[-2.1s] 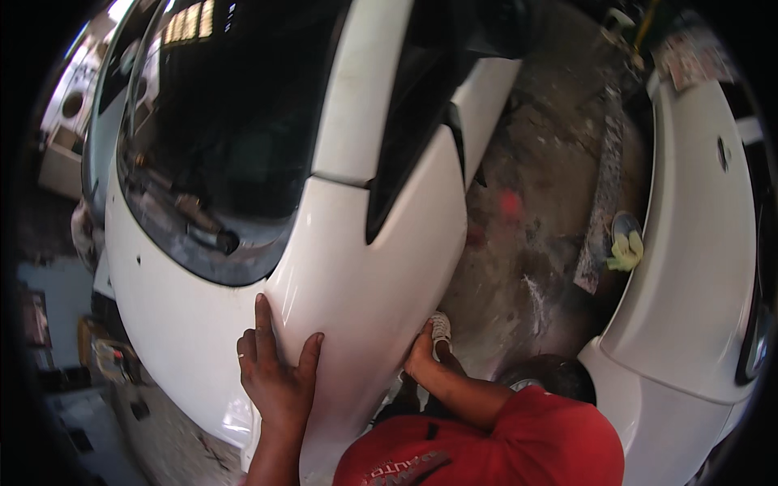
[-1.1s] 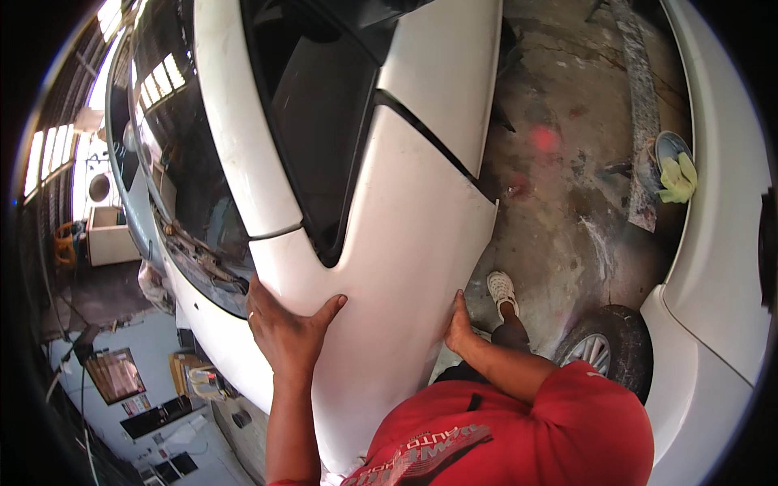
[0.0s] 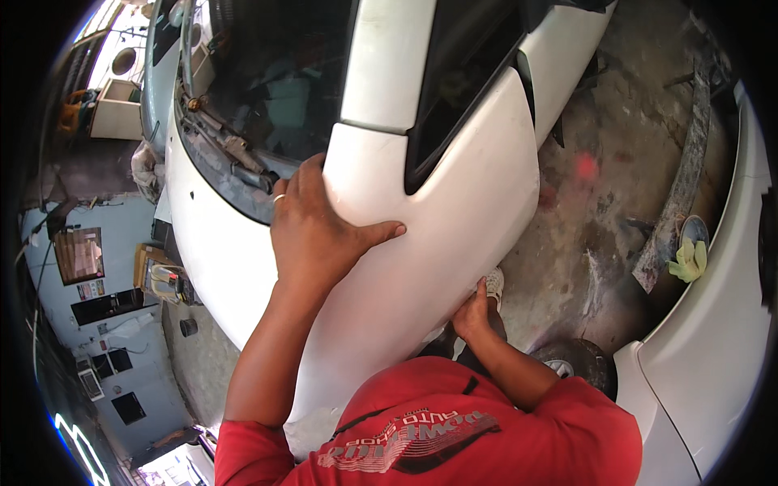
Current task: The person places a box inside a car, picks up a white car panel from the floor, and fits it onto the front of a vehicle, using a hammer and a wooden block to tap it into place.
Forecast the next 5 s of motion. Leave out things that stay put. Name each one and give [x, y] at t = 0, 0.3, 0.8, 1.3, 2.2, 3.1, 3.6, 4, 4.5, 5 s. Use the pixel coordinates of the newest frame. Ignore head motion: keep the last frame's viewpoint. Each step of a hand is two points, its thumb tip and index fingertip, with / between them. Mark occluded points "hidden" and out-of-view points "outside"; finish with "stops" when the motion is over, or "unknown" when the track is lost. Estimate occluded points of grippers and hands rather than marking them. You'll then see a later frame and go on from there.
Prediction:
white car fender panel: [416, 261] [415, 257] [418, 299] [421, 302] [413, 232] [418, 230] [420, 238] stops
left hand: [392, 232]/[327, 158] [332, 330]/[266, 290] [332, 401]/[298, 379] [334, 404]/[303, 379] [308, 363]/[274, 349] [382, 204]/[324, 151] [390, 214]/[334, 146] [386, 210]/[334, 147] [379, 207]/[324, 158] [372, 219]/[323, 161]
right hand: [484, 277]/[461, 276] [494, 270]/[468, 271] [507, 264]/[483, 265] [512, 264]/[486, 262] [493, 251]/[465, 245] [480, 251]/[457, 247] [490, 259]/[467, 255] [487, 256]/[463, 251] [483, 253]/[460, 253] [482, 260]/[463, 259]

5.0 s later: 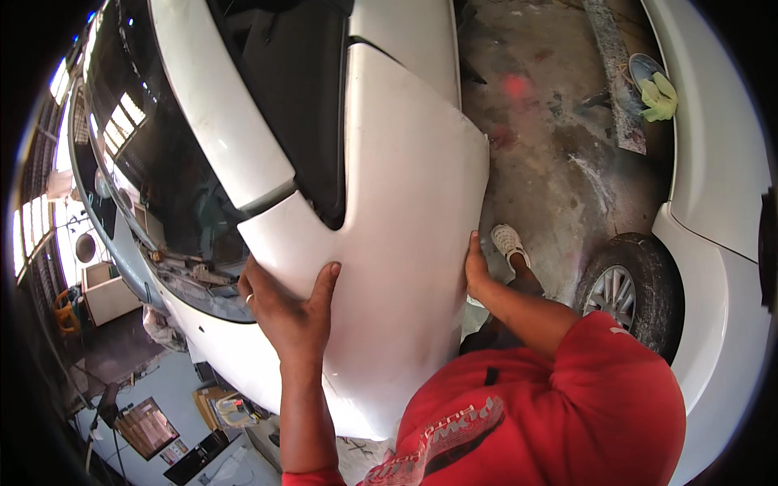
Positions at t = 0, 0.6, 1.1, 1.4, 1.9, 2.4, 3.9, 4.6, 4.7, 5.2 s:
white car fender panel: [401, 249] [395, 244] [393, 243] [397, 246] [387, 251] [385, 264] [391, 245] [381, 232] stops
left hand: [333, 267]/[263, 249] [332, 243]/[248, 228] [310, 219]/[238, 215] [312, 219]/[239, 220] [308, 211]/[221, 208] [397, 214]/[381, 222] [327, 266]/[244, 248] [305, 281]/[218, 267] stops
right hand: [475, 231]/[461, 241] [469, 226]/[448, 238] [480, 229]/[462, 241] [480, 226]/[461, 237] [465, 218]/[444, 230] [457, 220]/[436, 232] [455, 225]/[440, 245] [452, 192]/[455, 182] [453, 184]/[455, 179] [451, 168]/[451, 177]

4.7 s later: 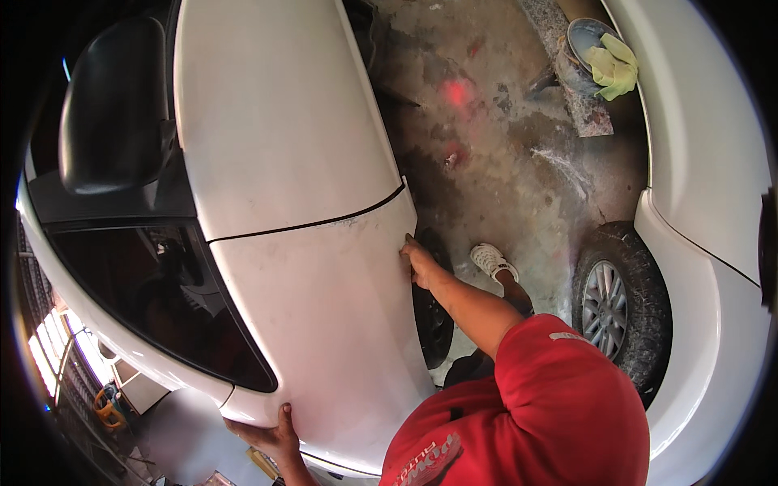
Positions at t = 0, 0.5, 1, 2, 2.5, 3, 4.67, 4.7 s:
white car fender panel: [334, 338] [338, 345] [334, 345] [353, 359] [357, 368] [329, 352] [317, 380] [318, 383]
left hand: [283, 404]/[221, 411] [282, 411]/[222, 414] [285, 411]/[224, 414] [304, 433]/[242, 445] [301, 439]/[239, 446] [438, 263]/[395, 206] [409, 232]/[398, 228] [410, 232]/[398, 224]
right hand: [399, 253]/[405, 237] [393, 236]/[401, 236] [405, 239]/[405, 242] [401, 214]/[395, 209] [440, 229]/[412, 211] [432, 234]/[402, 215] [392, 235]/[388, 238] [390, 237]/[386, 241]

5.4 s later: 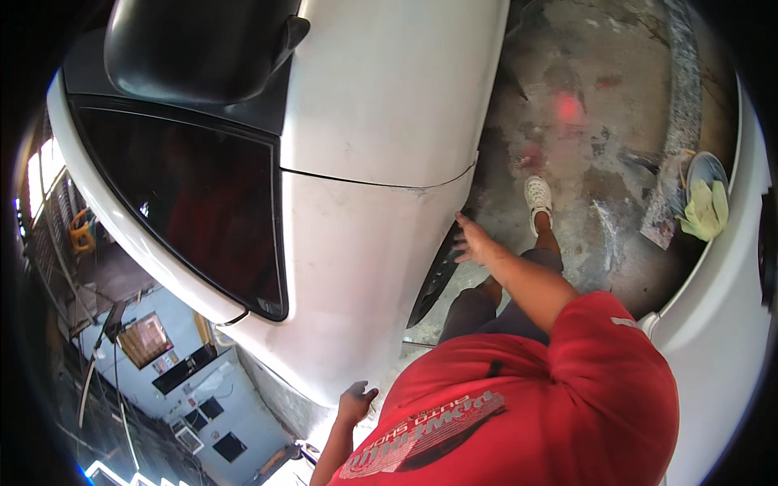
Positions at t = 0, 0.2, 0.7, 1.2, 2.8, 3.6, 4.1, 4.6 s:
white car fender panel: [346, 286] [351, 281] [350, 277] [389, 284] [366, 309] stops
left hand: [376, 390]/[365, 384] [370, 394]/[363, 387] [365, 388]/[359, 380] [396, 391]/[403, 391] [329, 390]/[337, 374] [332, 392]/[341, 374] [331, 392]/[338, 376] [335, 393]/[346, 379]
right hand: [454, 211]/[459, 224] [455, 217]/[453, 233] [454, 204]/[433, 212] [464, 249]/[477, 244] [247, 319]/[224, 315] [243, 319]/[223, 305] [242, 314]/[235, 296] [242, 309]/[233, 293]

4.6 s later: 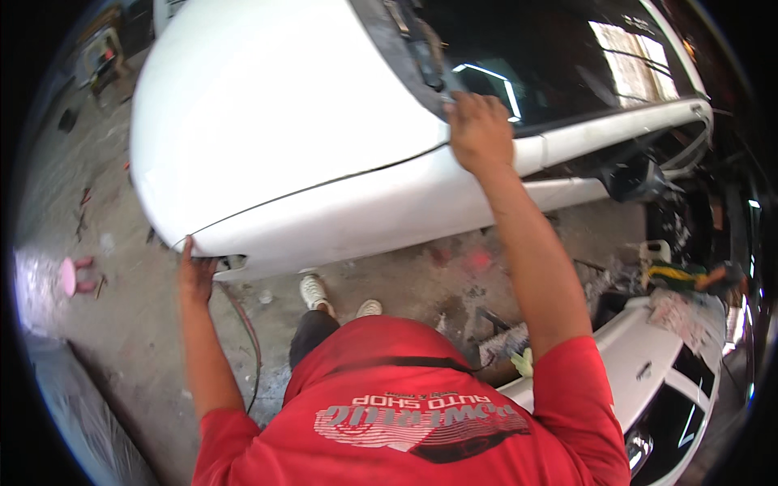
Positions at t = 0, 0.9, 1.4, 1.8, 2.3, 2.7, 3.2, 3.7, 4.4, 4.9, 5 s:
white car fender panel: [371, 213] [354, 223] [372, 213] [369, 215] [368, 219] stops
right hand: [454, 108]/[461, 96] [477, 109]/[480, 99] [484, 105]/[486, 95] [485, 105]/[486, 96] [483, 106]/[485, 97] [478, 108]/[480, 99] [474, 111]/[475, 101] [471, 113]/[475, 103] stops

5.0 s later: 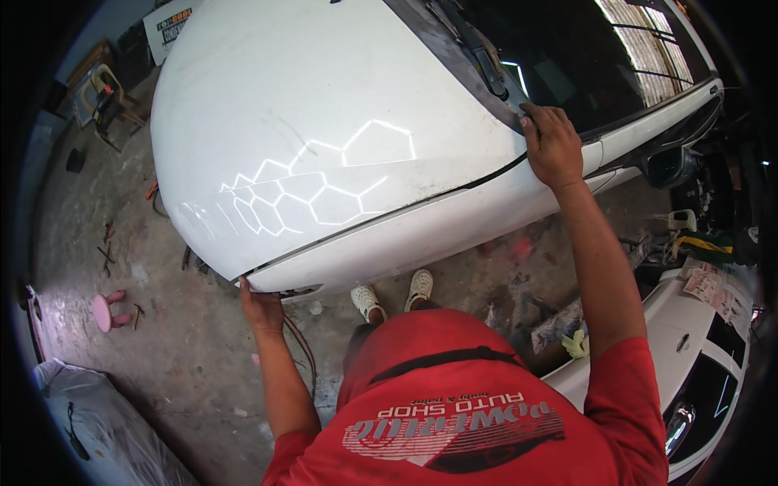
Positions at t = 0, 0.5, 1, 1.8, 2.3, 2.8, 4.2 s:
white car fender panel: [432, 231] [426, 230] [430, 231] [431, 231] [433, 230] [437, 230] [465, 212]
left hand: [239, 277]/[248, 262] [240, 277]/[250, 264] [241, 278]/[253, 265] [247, 275]/[262, 267] [247, 273]/[261, 265] [244, 273]/[258, 264] [270, 291]/[283, 285]
right hand: [526, 119]/[527, 108] [528, 119]/[527, 107] [526, 120]/[527, 108] [522, 121]/[523, 111] [521, 120]/[523, 110] [518, 120]/[521, 108] [537, 134]/[547, 108]

